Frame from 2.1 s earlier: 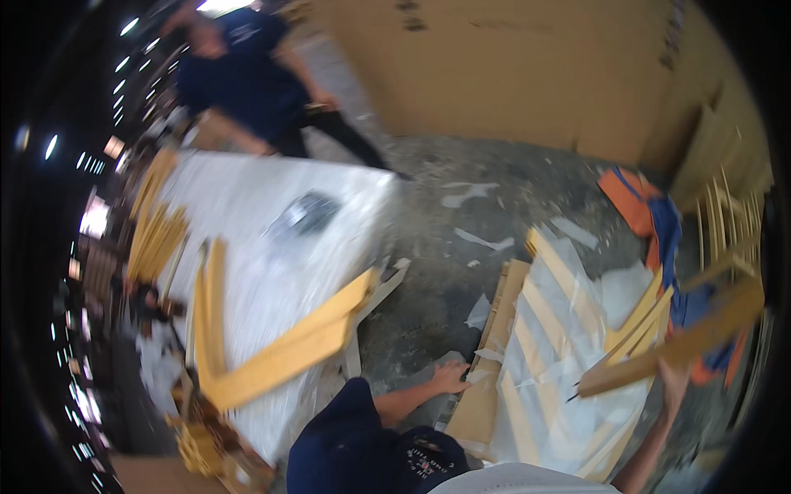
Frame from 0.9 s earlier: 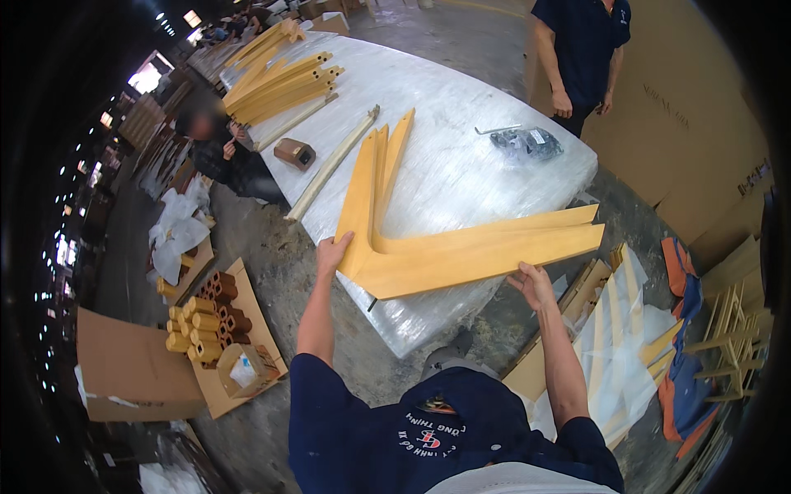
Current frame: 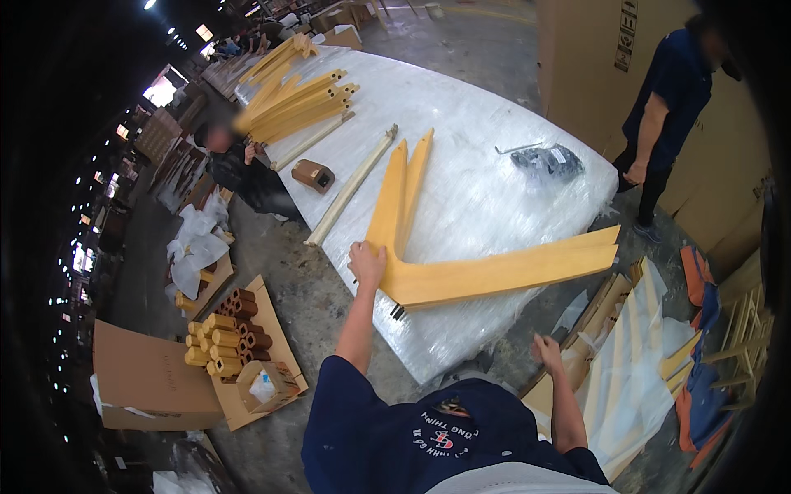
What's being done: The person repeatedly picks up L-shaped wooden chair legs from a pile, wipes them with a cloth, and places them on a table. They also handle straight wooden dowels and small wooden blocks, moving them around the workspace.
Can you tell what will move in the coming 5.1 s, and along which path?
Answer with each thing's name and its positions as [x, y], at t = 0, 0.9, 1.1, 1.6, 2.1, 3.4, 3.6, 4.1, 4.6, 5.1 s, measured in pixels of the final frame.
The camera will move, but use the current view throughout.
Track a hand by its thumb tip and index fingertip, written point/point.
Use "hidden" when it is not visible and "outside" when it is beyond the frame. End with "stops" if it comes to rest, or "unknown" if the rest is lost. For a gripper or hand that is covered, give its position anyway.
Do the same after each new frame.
L-shaped yellow wooden leg: [414, 280] [554, 215] stops
white foam wrapping sheet: [630, 364] [630, 364] [630, 364] [608, 405] [620, 409] [614, 345] [619, 369] [572, 427] outside [518, 483]
left hand: [384, 249]/[367, 246] [557, 420]/[565, 409] [586, 386]/[606, 376] [628, 370]/[636, 368] [610, 402]/[614, 401] [583, 332]/[580, 331] [609, 366]/[607, 368] [578, 443]/[576, 448] [555, 441]/[556, 441] [565, 423]/[565, 421]
right hand: [537, 337]/[536, 345] [527, 462]/[531, 464] [514, 452]/[518, 457] [515, 450]/[518, 455] [575, 443]/[577, 448] [632, 391]/[640, 384] [622, 392]/[625, 391] [540, 461]/[536, 454] outside [532, 458]/[524, 459]

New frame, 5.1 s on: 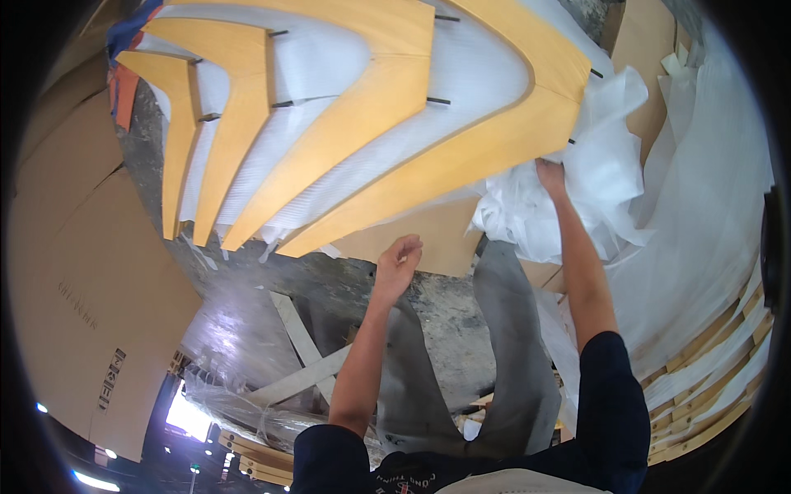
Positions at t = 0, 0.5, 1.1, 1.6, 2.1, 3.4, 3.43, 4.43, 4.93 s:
L-shaped yellow wooden leg: [544, 111] [544, 111] [544, 111] [546, 111] [561, 167] outside outside outside outside
white foam wrapping sheet: [587, 167] [593, 168] [585, 183] [560, 191] stops
left hand: [418, 251]/[418, 238] [464, 236]/[462, 223] [475, 237]/[471, 227] [455, 201]/[449, 193] [390, 215]/[393, 194] outside outside [381, 487]/[384, 483] [373, 485]/[377, 480]
right hand: [529, 162]/[536, 169] [579, 181]/[599, 153] [544, 196]/[541, 189] [553, 152]/[560, 142] [582, 230]/[586, 223] outside outside [333, 493]/[335, 478] [332, 484]/[340, 470]

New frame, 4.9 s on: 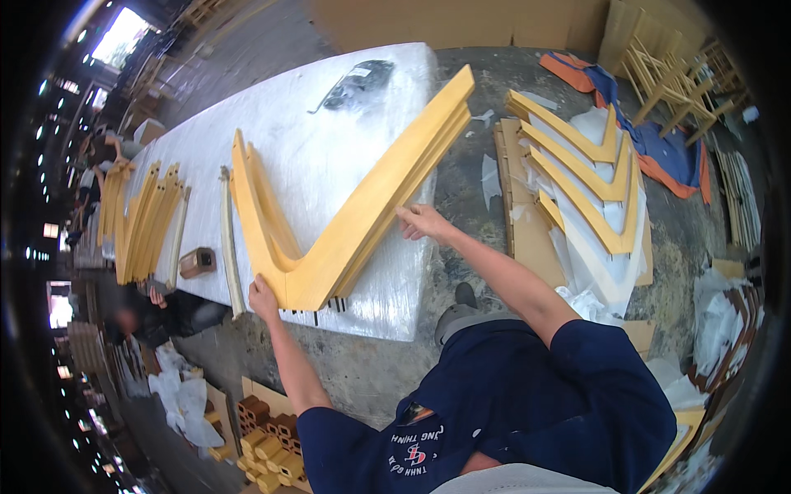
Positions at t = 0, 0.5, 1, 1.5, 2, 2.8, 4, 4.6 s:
L-shaped yellow wooden leg: [311, 278] [400, 176] [400, 176] [400, 176] [400, 176] [400, 176] hidden hidden
L-shaped yellow wooden leg: [615, 242] [615, 242] [615, 242] [611, 244] [641, 227] [453, 305] [292, 266] [291, 264]
left hand: [259, 275]/[259, 281] [386, 238]/[375, 228] [522, 317]/[515, 316] [532, 337]/[528, 337] [533, 320]/[526, 320] [354, 257]/[352, 252] [310, 266]/[297, 270] [572, 223]/[563, 217]
right hand: [398, 208]/[404, 220] [566, 278]/[569, 283] [595, 267]/[603, 257] [582, 227]/[589, 211] [642, 225]/[643, 205] [651, 223]/[630, 148] [542, 240]/[547, 248] [618, 249]/[616, 255]

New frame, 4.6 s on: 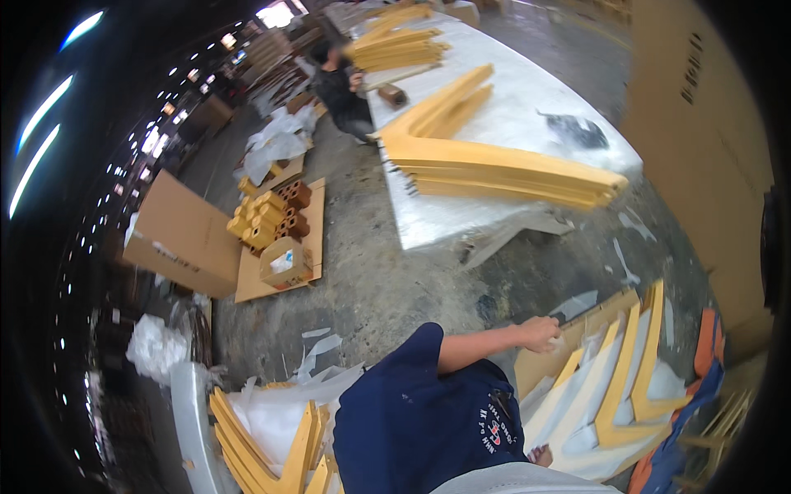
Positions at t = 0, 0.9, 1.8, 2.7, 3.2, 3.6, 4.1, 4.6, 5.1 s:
L-shaped yellow wooden leg: [609, 432] [618, 400] [636, 386] [530, 425] [454, 372] [358, 357] [321, 307] [345, 289] [395, 186]
left hand: [547, 350]/[549, 341] [516, 321]/[523, 305] [524, 328]/[529, 314] [554, 394]/[584, 394] [424, 347]/[433, 339] [293, 307]/[288, 295] [263, 244]/[263, 218] [301, 299]/[318, 227] [346, 187]/[358, 117]
right hand: [548, 443]/[541, 445] [612, 350]/[629, 347] [643, 349]/[656, 351] [528, 399]/[582, 398] [432, 355]/[490, 338] [338, 334]/[365, 324] [273, 276]/[314, 253] [159, 275]/[172, 234] [418, 51]/[615, 27]

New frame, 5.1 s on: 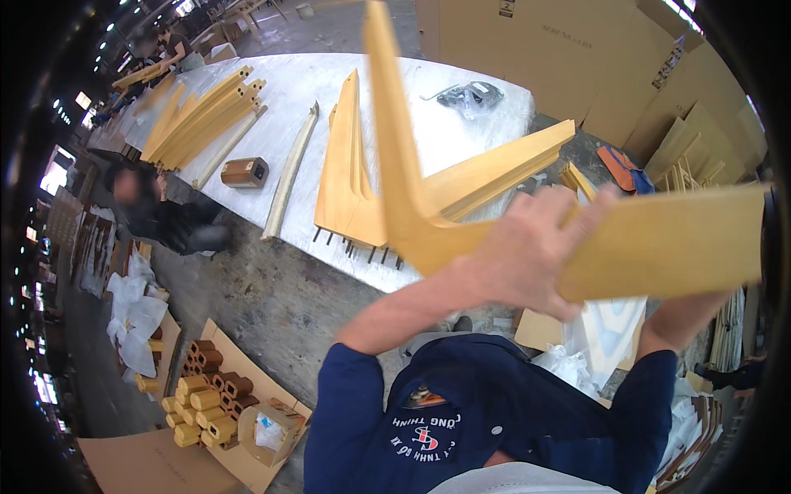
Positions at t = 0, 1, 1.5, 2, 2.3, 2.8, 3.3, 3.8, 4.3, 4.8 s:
L-shaped yellow wooden leg: [463, 249] [367, 219] [450, 196] [516, 127] stops
L-shaped yellow wooden leg: [628, 241] [628, 241] [628, 241] [628, 241] [628, 241] [626, 235] [630, 225] [691, 224] [678, 287] [431, 226]
left hand: [574, 293]/[606, 185] [465, 207]/[456, 163] [529, 184]/[535, 148] [570, 230]/[569, 220] [546, 254]/[539, 244] [536, 252]/[530, 246] [536, 244]/[528, 240] [577, 243]/[568, 246] [659, 229]/[653, 224] [371, 170]/[359, 175]

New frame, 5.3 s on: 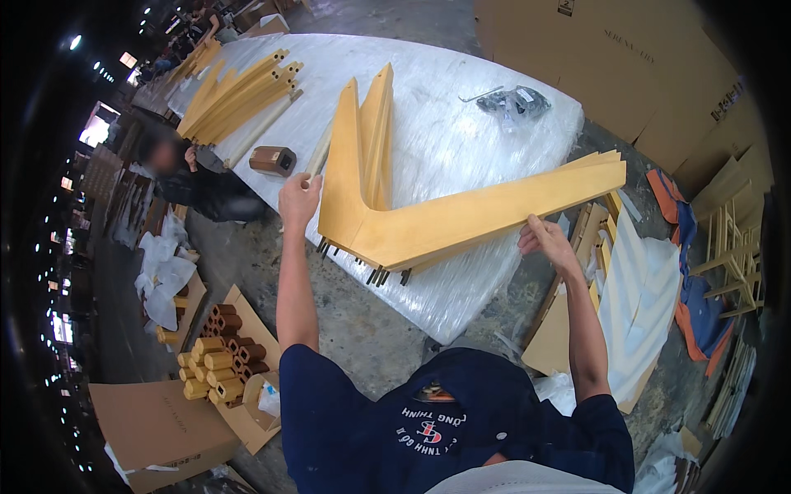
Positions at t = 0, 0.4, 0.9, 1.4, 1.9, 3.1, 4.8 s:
L-shaped yellow wooden leg: [377, 235] [374, 232] [374, 232] [374, 232] [374, 232] [382, 232] [205, 106]
long pale wooden rail: [318, 154] [318, 154] [318, 154] [318, 154] [287, 159] [328, 158] [328, 158]
brown hollow wooden block: [273, 161] [273, 161] [273, 161] [273, 161] [273, 161] [292, 169] [187, 156]
left hand: [322, 182]/[310, 180] [332, 317]/[321, 304] [362, 373]/[360, 367] [299, 353]/[300, 352] [260, 301]/[263, 301] [269, 163]/[274, 156] [174, 117]/[174, 98]
right hand: [532, 216]/[523, 235] [503, 295]/[500, 301] [406, 362]/[411, 364] [310, 323]/[318, 325] [297, 210]/[302, 196] [350, 149]/[376, 126] unknown

